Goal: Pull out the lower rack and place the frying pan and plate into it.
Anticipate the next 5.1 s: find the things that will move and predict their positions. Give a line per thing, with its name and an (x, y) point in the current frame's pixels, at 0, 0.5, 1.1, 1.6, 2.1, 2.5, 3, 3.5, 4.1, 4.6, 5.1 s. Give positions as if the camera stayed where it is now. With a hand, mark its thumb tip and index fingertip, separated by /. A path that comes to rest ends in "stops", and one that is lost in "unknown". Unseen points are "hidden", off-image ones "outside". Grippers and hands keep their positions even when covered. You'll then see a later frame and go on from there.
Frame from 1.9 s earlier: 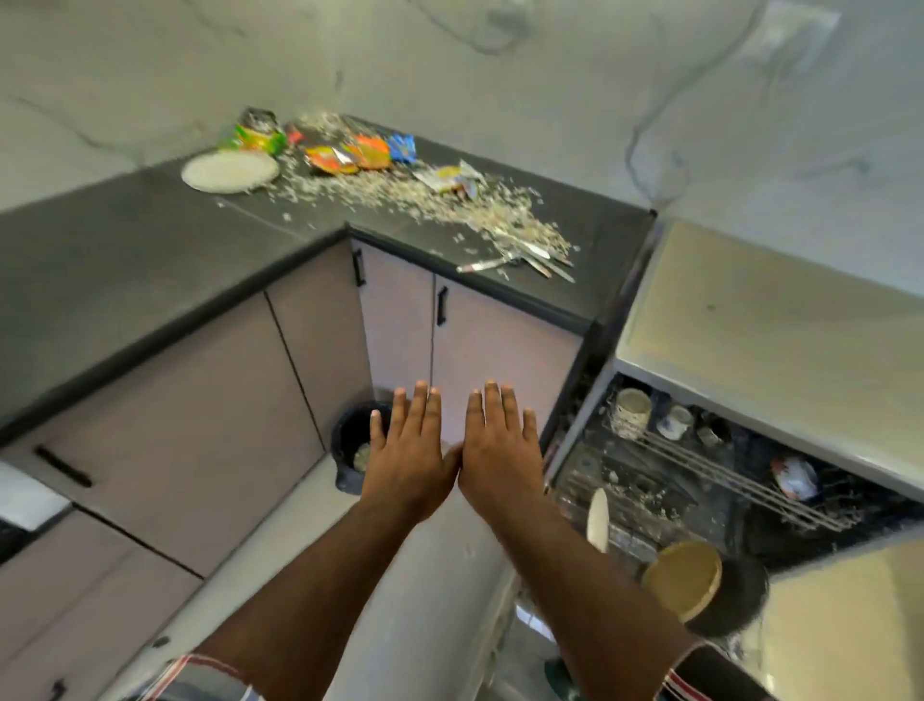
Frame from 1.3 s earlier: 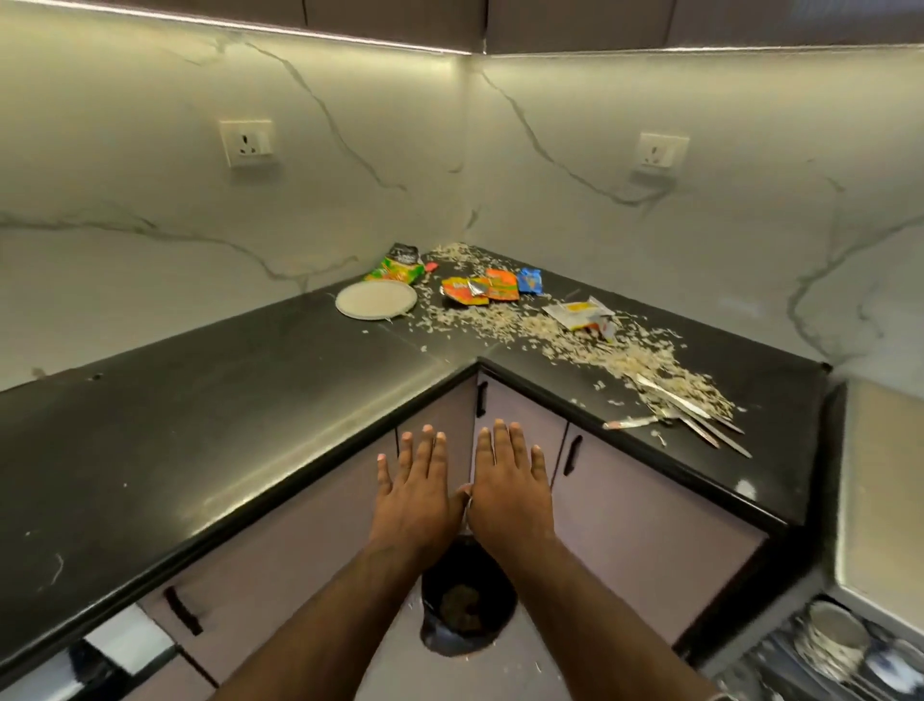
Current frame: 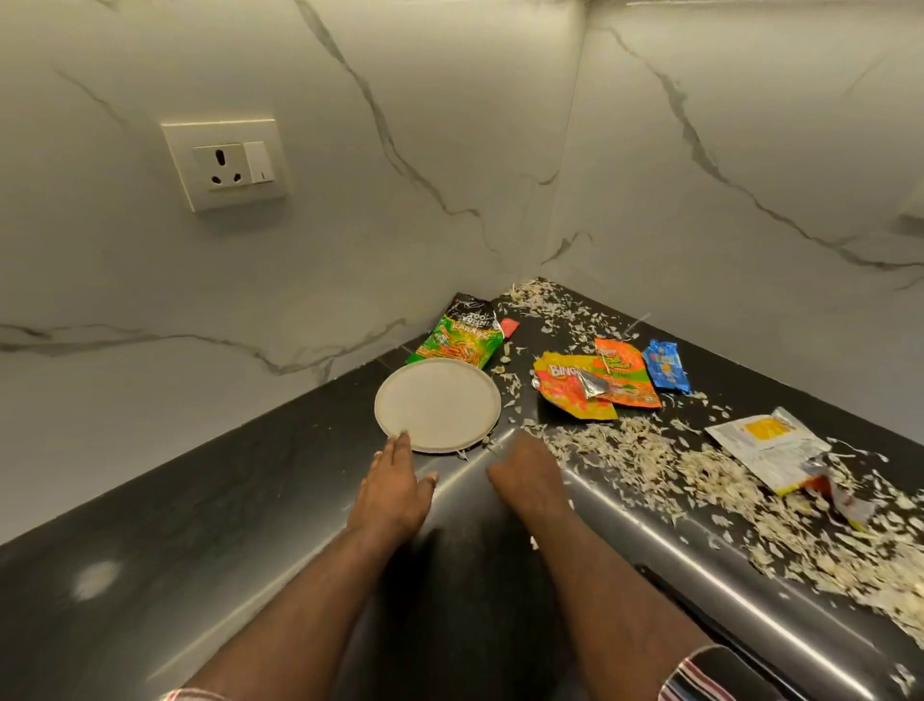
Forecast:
white plate: (437, 405) (436, 402) (460, 425) (583, 605) outside outside outside outside outside outside outside
left hand: (435, 469)/(399, 427) (395, 411)/(366, 399) (397, 437)/(397, 432) (492, 612)/(498, 598) outside unknown
right hand: (499, 470)/(506, 453) (479, 400)/(494, 402) (523, 428)/(523, 418) (676, 637)/(678, 616) outside unknown

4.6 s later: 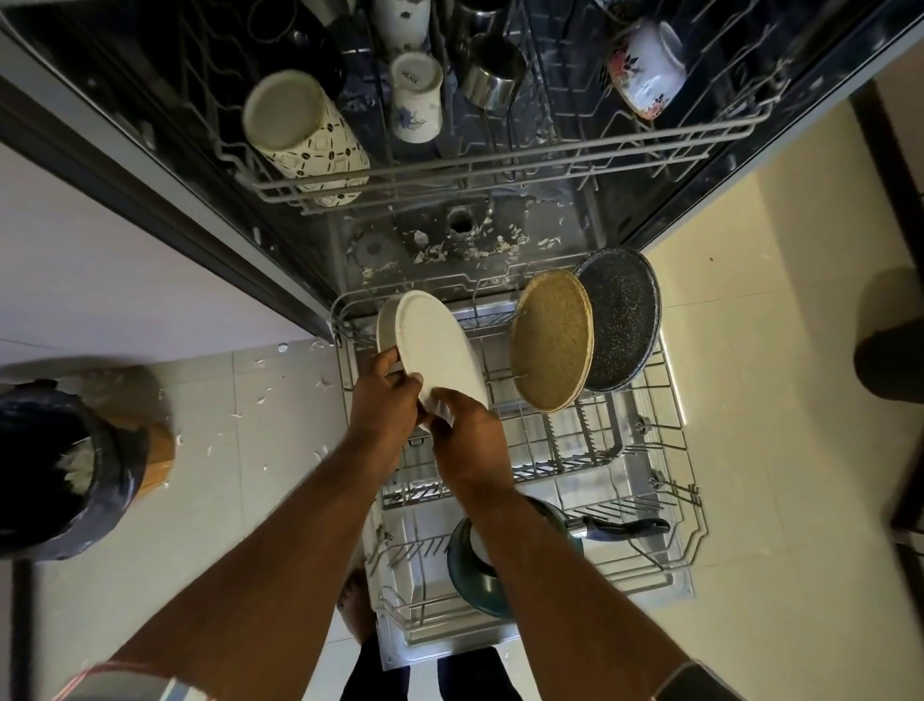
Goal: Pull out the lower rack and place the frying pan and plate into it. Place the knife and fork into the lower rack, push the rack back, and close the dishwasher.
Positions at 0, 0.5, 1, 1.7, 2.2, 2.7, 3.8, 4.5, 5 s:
white plate: (440, 354) (433, 360) (427, 350) (422, 347) (441, 360) (438, 358) (372, 375) (372, 375) hidden
left hand: (416, 378)/(402, 350) (410, 388)/(396, 356) (405, 368)/(391, 342) (403, 377)/(387, 345) (430, 388)/(412, 355) (407, 367)/(406, 347) (64, 577)/(28, 461) unknown
right hand: (430, 413)/(428, 396) (429, 422)/(427, 398) (429, 417)/(425, 385) (423, 408)/(421, 391) (443, 417)/(434, 401) (447, 429)/(441, 398) (129, 547)/(138, 427) unknown

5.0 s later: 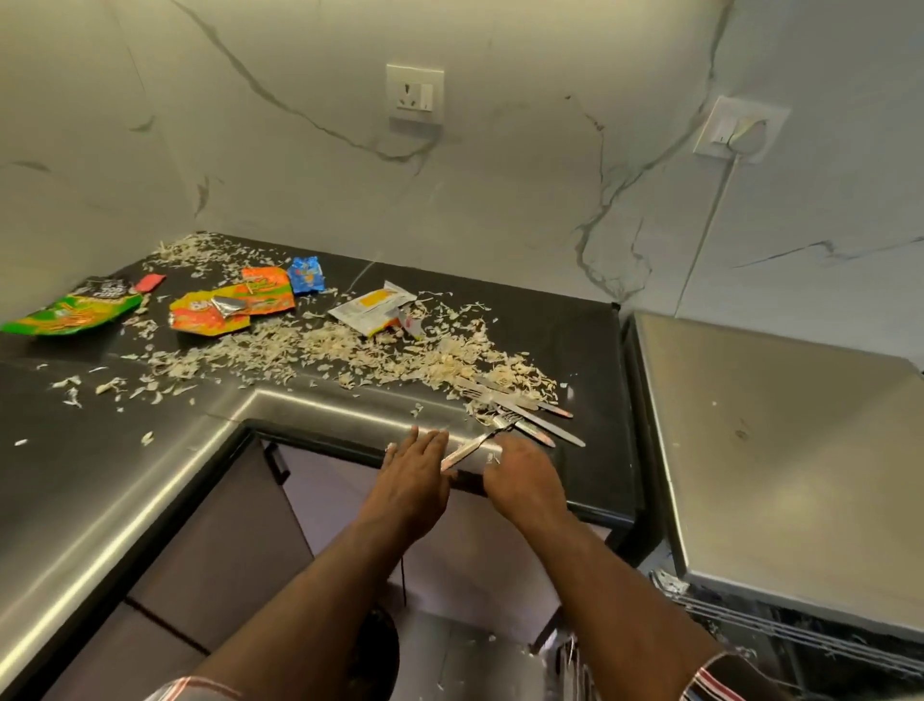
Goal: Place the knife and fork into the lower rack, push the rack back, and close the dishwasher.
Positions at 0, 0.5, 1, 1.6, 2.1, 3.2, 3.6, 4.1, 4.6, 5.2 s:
steel fork: (474, 444) (479, 432) (486, 421) (467, 407) (452, 395) (461, 401) (464, 399) (455, 397) (452, 396) (444, 390)
steel fork: (523, 426) (503, 418) (510, 422) (512, 424) (497, 404) (469, 410) (471, 408) (463, 408) (459, 407) (450, 402)
steel table knife: (543, 423) hidden hidden hidden hidden (511, 415) (485, 411) (473, 413) (470, 411) (466, 411)
steel table knife: (537, 403) (537, 403) (537, 403) (537, 403) (537, 403) (537, 403) (537, 403) (520, 397) (512, 389) (464, 394)
left hand: (453, 464)/(443, 423) (475, 441)/(467, 441) (484, 424)/(476, 428) (492, 415)/(483, 411) (466, 389)/(452, 381) (472, 410)/(473, 394) (480, 403)/(475, 392) (474, 407)/(463, 389) (469, 406)/(457, 386) (465, 401)/(448, 382)
right hand: (494, 462)/(491, 447) (519, 413)/(511, 412) (527, 412)/(525, 404) (520, 423)/(522, 412) (498, 417)/(501, 403) (527, 418)/(522, 419) (486, 405)/(488, 396) (536, 404)/(536, 397) (533, 400)/(524, 384) (490, 402)/(485, 399)

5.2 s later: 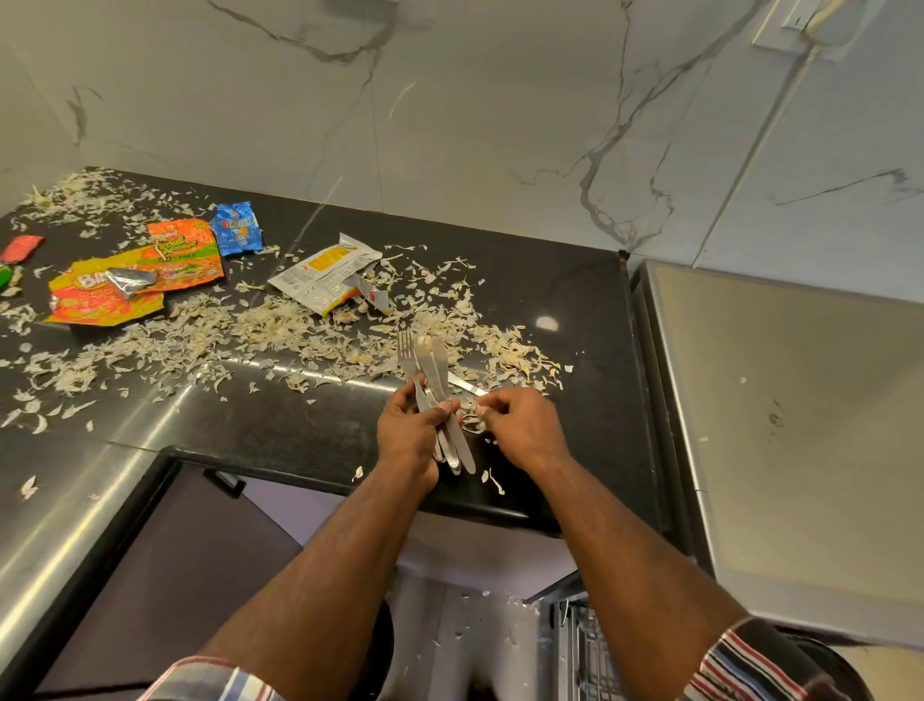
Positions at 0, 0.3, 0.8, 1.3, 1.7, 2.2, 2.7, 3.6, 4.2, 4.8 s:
steel fork: (422, 395) (415, 394) (408, 395) (416, 389) (425, 399) (437, 466) outside outside outside outside
steel table knife: (450, 408) (443, 410) (434, 405) (445, 400) (447, 408) (455, 476) outside outside outside outside
steel table knife: (474, 389) (477, 395) (481, 372) (473, 387) (440, 418) (444, 534) outside outside outside outside
left hand: (450, 409)/(427, 380) (447, 410)/(418, 382) (438, 402)/(414, 373) (446, 401)/(424, 368) (449, 414)/(426, 372) (452, 486)/(464, 475) outside outside outside outside
right hand: (481, 409)/(475, 403) (511, 410)/(507, 404) (499, 407)/(499, 382) (478, 418)/(467, 407) (451, 425)/(439, 424) (461, 504)/(442, 494) outside outside outside outside

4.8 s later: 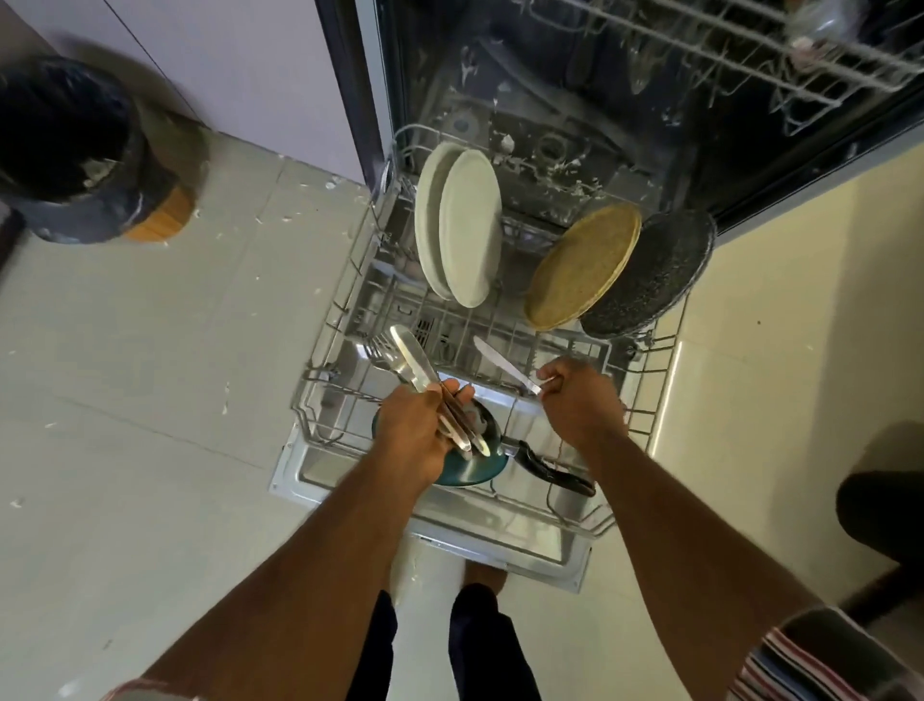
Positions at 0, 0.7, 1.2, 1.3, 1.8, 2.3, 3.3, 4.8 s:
steel fork: (414, 384) (411, 377) (401, 395) (401, 396) (397, 395) (409, 392) (450, 377) (431, 383)
steel table knife: (435, 387) (426, 376) (413, 393) (412, 394) (412, 392) (422, 390) (469, 383) (447, 385)
steel table knife: (514, 370) (483, 341) (465, 324) (466, 323) (467, 322) (467, 327) hidden hidden
left hand: (441, 393)/(453, 387) (436, 375)/(449, 372) (420, 395)/(426, 387) (419, 395)/(426, 386) (419, 394)/(426, 387) (426, 393)/(434, 387) (470, 388)/(478, 381) (454, 388)/(457, 379)
right hand: (555, 388)/(540, 375) (499, 339)/(496, 337) (502, 349)/(500, 342) (502, 355)/(496, 343) (507, 360)/(491, 339) (508, 354)/(497, 338) (537, 405)/(535, 405) (562, 380)/(551, 377)

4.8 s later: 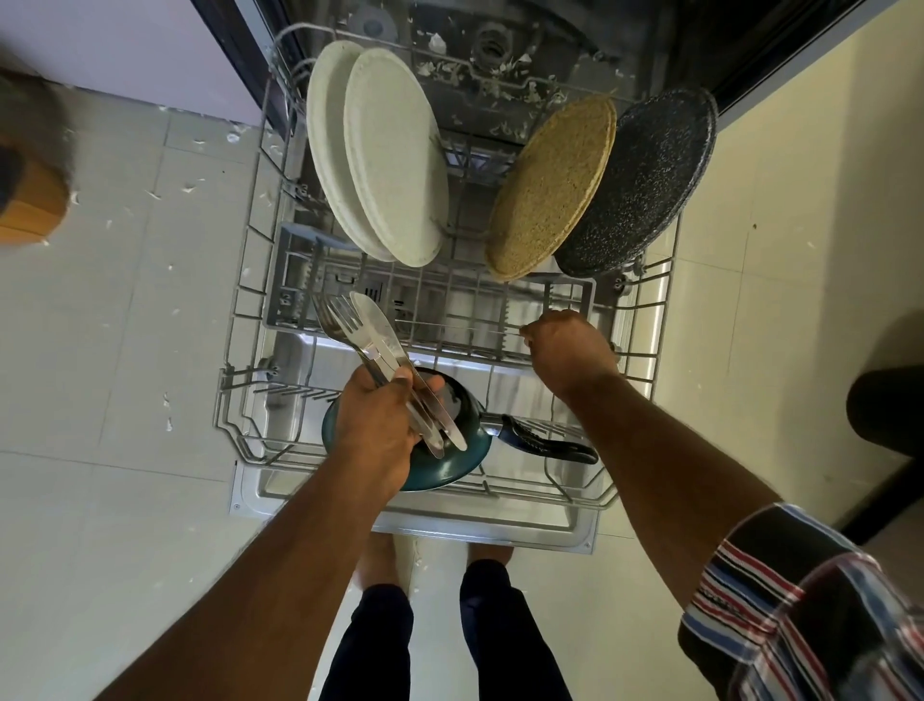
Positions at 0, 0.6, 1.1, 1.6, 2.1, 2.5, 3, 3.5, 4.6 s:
steel fork: (378, 370) (374, 373) (388, 372) (390, 370) (385, 358) (356, 348) (362, 364) (360, 365) (404, 352)
steel fork: hidden hidden hidden (375, 355) (368, 346) (341, 340) (345, 356) (342, 357) (399, 333)
steel table knife: (400, 369) (396, 373) (403, 373) (404, 376) (397, 359) (372, 350) (377, 368) (374, 368) (485, 381)
steel table knife: hidden hidden hidden (482, 364) (499, 354) (515, 340) (483, 320) (477, 325) hidden
left hand: (408, 372)/(413, 359) (406, 381)/(412, 364) (410, 383)/(417, 368) (409, 384)/(424, 376) (401, 364)/(411, 353) (380, 352)/(386, 338) (383, 368)/(389, 356) (381, 371)/(390, 358) (407, 371)/(428, 360)
right hand: (543, 336)/(530, 333) (542, 335)/(531, 328) (466, 356)/(462, 340) (509, 332)/(527, 289) (540, 347)/(546, 332) (556, 337)/(540, 332) (532, 319)/(515, 323) (529, 327)/(503, 322) (540, 375)/(536, 365)

